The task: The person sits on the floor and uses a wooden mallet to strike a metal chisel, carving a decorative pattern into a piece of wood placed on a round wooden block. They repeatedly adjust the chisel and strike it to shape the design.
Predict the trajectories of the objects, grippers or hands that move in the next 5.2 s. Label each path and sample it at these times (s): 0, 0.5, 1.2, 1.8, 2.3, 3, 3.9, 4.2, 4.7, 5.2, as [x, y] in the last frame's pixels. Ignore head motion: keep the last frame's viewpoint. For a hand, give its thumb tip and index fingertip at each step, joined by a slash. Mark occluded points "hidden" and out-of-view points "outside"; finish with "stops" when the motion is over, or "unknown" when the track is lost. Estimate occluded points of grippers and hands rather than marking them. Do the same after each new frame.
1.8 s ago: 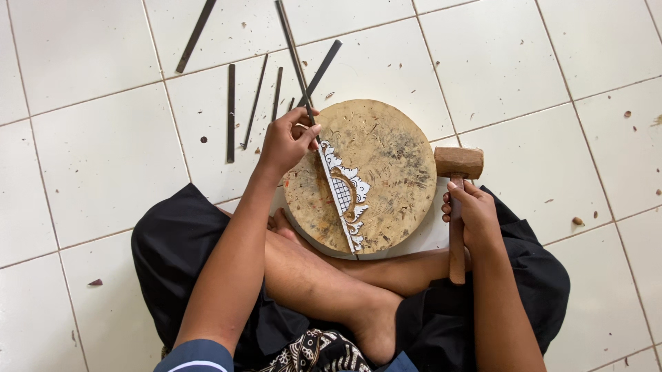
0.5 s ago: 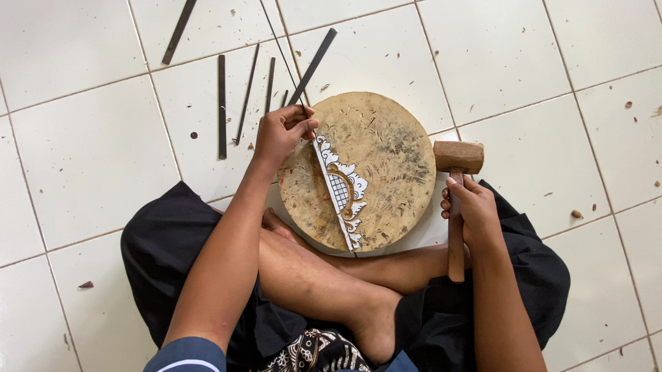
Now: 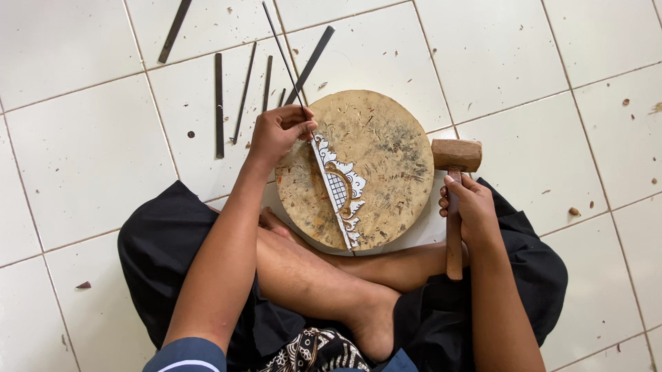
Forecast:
wooden mallet: [455, 174] [455, 174] [455, 174] [456, 176] [451, 122] [390, 57] [456, 188] [451, 189] [448, 189] [444, 190]
thin metal chisel: [289, 69] [286, 66] [312, 84] [300, 77] [320, 100] [330, 115] [278, 77] [281, 76] [282, 74] [300, 78]
left hand: [317, 125]/[313, 115] [316, 123]/[311, 113] [320, 127]/[319, 119] [319, 127]/[319, 119] [320, 133]/[323, 122] [325, 143]/[326, 126] [317, 129]/[312, 117] [314, 128]/[310, 117] [313, 128]/[311, 118] [315, 130]/[316, 121]
right hand: [448, 179]/[447, 173] [447, 179]/[446, 173] [448, 179]/[447, 173] [448, 180]/[448, 174] [447, 171]/[458, 133] [409, 134]/[413, 81] [447, 210]/[456, 186] [445, 210]/[454, 186] [442, 211]/[450, 188] [441, 211]/[448, 187]

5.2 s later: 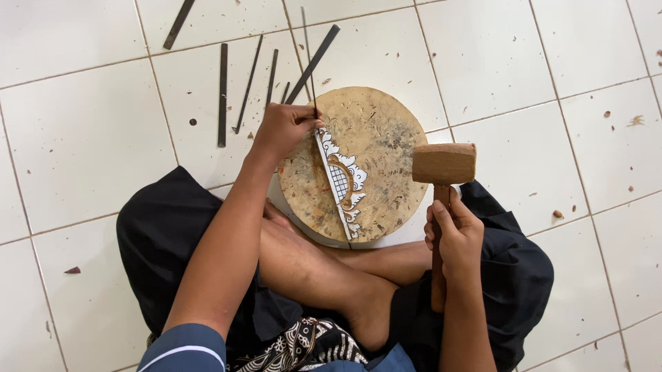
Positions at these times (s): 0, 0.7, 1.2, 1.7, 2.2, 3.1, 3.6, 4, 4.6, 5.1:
wooden mallet: [443, 184] [438, 145] [375, 46] [484, 150] [456, 224] [450, 222] [444, 153] [393, 78] [465, 228] [458, 230]
thin metal chisel: [310, 69] [328, 82] [333, 105] [332, 108] [302, 73] [303, 70] [332, 93] [337, 112] [300, 59] [309, 74]
left hand: [322, 121]/[323, 112] [325, 125]/[327, 116] [329, 134]/[332, 121] [328, 122]/[328, 125] [324, 127]/[321, 114] [323, 125]/[322, 112] [322, 131]/[327, 119] [329, 136]/[334, 126] [326, 125]/[325, 113] [325, 127]/[324, 116]
right hand: [439, 204]/[447, 182] [432, 182]/[441, 154] [402, 108]/[398, 67] [469, 187]/[474, 154] [450, 233]/[444, 229] [444, 233]/[441, 232] [433, 192]/[432, 180] [407, 143]/[414, 107] [457, 242]/[452, 240] [452, 243]/[448, 239]

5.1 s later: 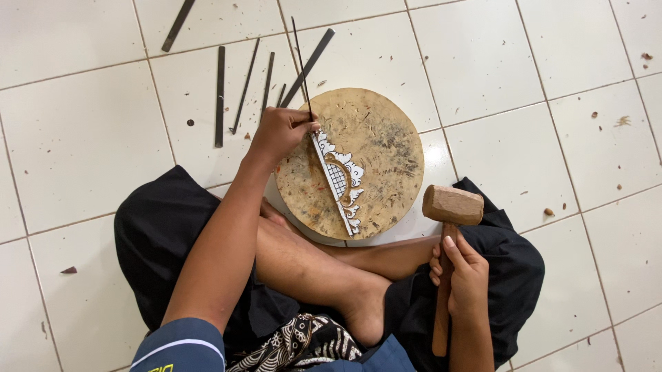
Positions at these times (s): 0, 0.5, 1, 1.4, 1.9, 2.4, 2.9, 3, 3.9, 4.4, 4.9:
wooden mallet: [450, 226] [449, 225] [436, 211] [367, 46] [439, 150] [459, 239] [452, 236] [452, 236] [401, 61] [398, 94] [462, 222]
thin metal chisel: [303, 74] [305, 75] [323, 84] [330, 103] [335, 111] [312, 81] [315, 80] [314, 80] [331, 98] [342, 126] [310, 79]
left hand: [320, 127]/[318, 116] [319, 128]/[319, 116] [323, 133]/[322, 132] [323, 137]/[323, 130] [326, 133]/[325, 136] [322, 131]/[322, 119] [323, 132]/[322, 120] [324, 132]/[322, 121] [321, 137]/[327, 129] [323, 139]/[328, 134] [322, 130]/[323, 120]
right hand: [444, 239]/[440, 235] [443, 237]/[438, 234] [431, 227]/[425, 234] [393, 104]/[388, 63] [438, 196]/[438, 166] [452, 253]/[447, 246] [446, 249]/[441, 246] [446, 249]/[440, 248] [405, 130]/[416, 92] [407, 153]/[418, 118] [456, 238]/[452, 224]

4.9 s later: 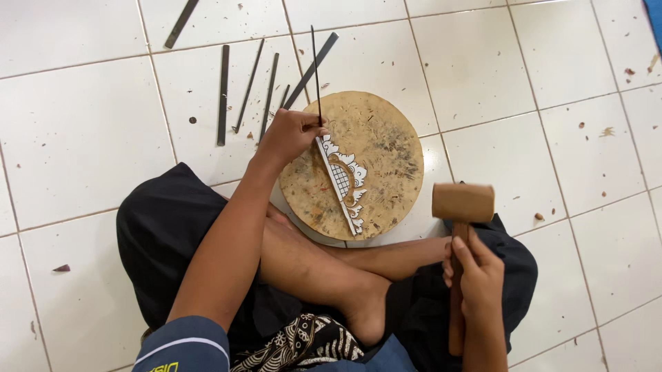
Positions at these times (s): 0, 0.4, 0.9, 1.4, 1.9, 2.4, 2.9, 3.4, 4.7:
wooden mallet: [461, 224] [454, 230] [452, 230] [442, 215] [402, 38] [461, 198] [458, 221] [454, 219] [454, 217]
thin metal chisel: [317, 82] [317, 80] [318, 78] [331, 86] [337, 106] [311, 57] [401, 143] [397, 147] [383, 128]
left hand: [326, 132]/[327, 122] [326, 133]/[325, 124] [326, 133]/[326, 124] [326, 138]/[329, 131] [327, 141]/[331, 133] [320, 119]/[320, 102] [368, 146]/[382, 147] [400, 147]/[381, 151] [381, 124]/[374, 129]
right hand: [456, 239]/[452, 226] [448, 241]/[442, 235] [447, 241]/[443, 231] [438, 231]/[431, 222] [418, 105]/[423, 53] [454, 214]/[446, 230] [454, 230]/[449, 222] stops

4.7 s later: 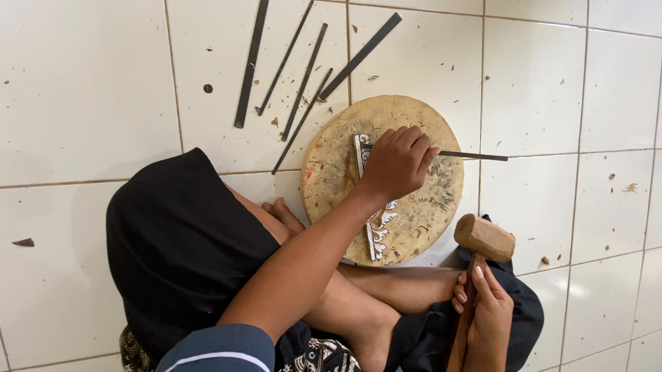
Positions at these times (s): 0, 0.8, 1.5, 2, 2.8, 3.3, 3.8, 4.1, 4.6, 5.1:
wooden mallet: [479, 258] [544, 186] [509, 211] [546, 193] [531, 195] [551, 182] [532, 175] [519, 195] [519, 194] [530, 196]
right hand: [474, 269]/[471, 255] [526, 207]/[520, 221] [498, 223]/[495, 213] [522, 210]/[517, 216] [513, 207]/[508, 215] [529, 200]/[519, 211] [516, 196]/[510, 201] [504, 211]/[498, 206] [503, 208]/[497, 214] [510, 213]/[507, 204]

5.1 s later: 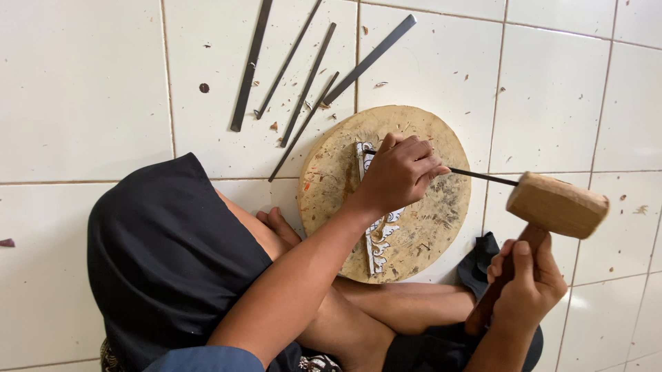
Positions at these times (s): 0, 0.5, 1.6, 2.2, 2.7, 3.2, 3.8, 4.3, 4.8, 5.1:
wooden mallet: [544, 225] [544, 226] [541, 225] [538, 223] [537, 223] [536, 222] [536, 224] [553, 272] [529, 265] [516, 260]
thin metal chisel: [442, 167] [441, 167] [438, 165] [437, 174] [443, 172] [439, 171] [439, 171] [441, 180] [442, 184] [434, 172]
left hand: [446, 171]/[434, 168] [444, 170]/[432, 170] [445, 168]/[429, 168] [444, 180]/[429, 178] [448, 176]/[434, 170] [450, 176]/[430, 171] [450, 176]/[429, 171] [451, 186]/[425, 175] [455, 192]/[424, 179] [450, 179]/[421, 173]
right hand: [521, 241]/[518, 231] [520, 240]/[514, 245] [521, 239]/[512, 244] [518, 239]/[511, 241] [519, 238]/[512, 236] [519, 238]/[510, 244] [518, 239]/[511, 242] [522, 283]/[516, 300] [505, 276]/[493, 279] [491, 272]/[478, 281]

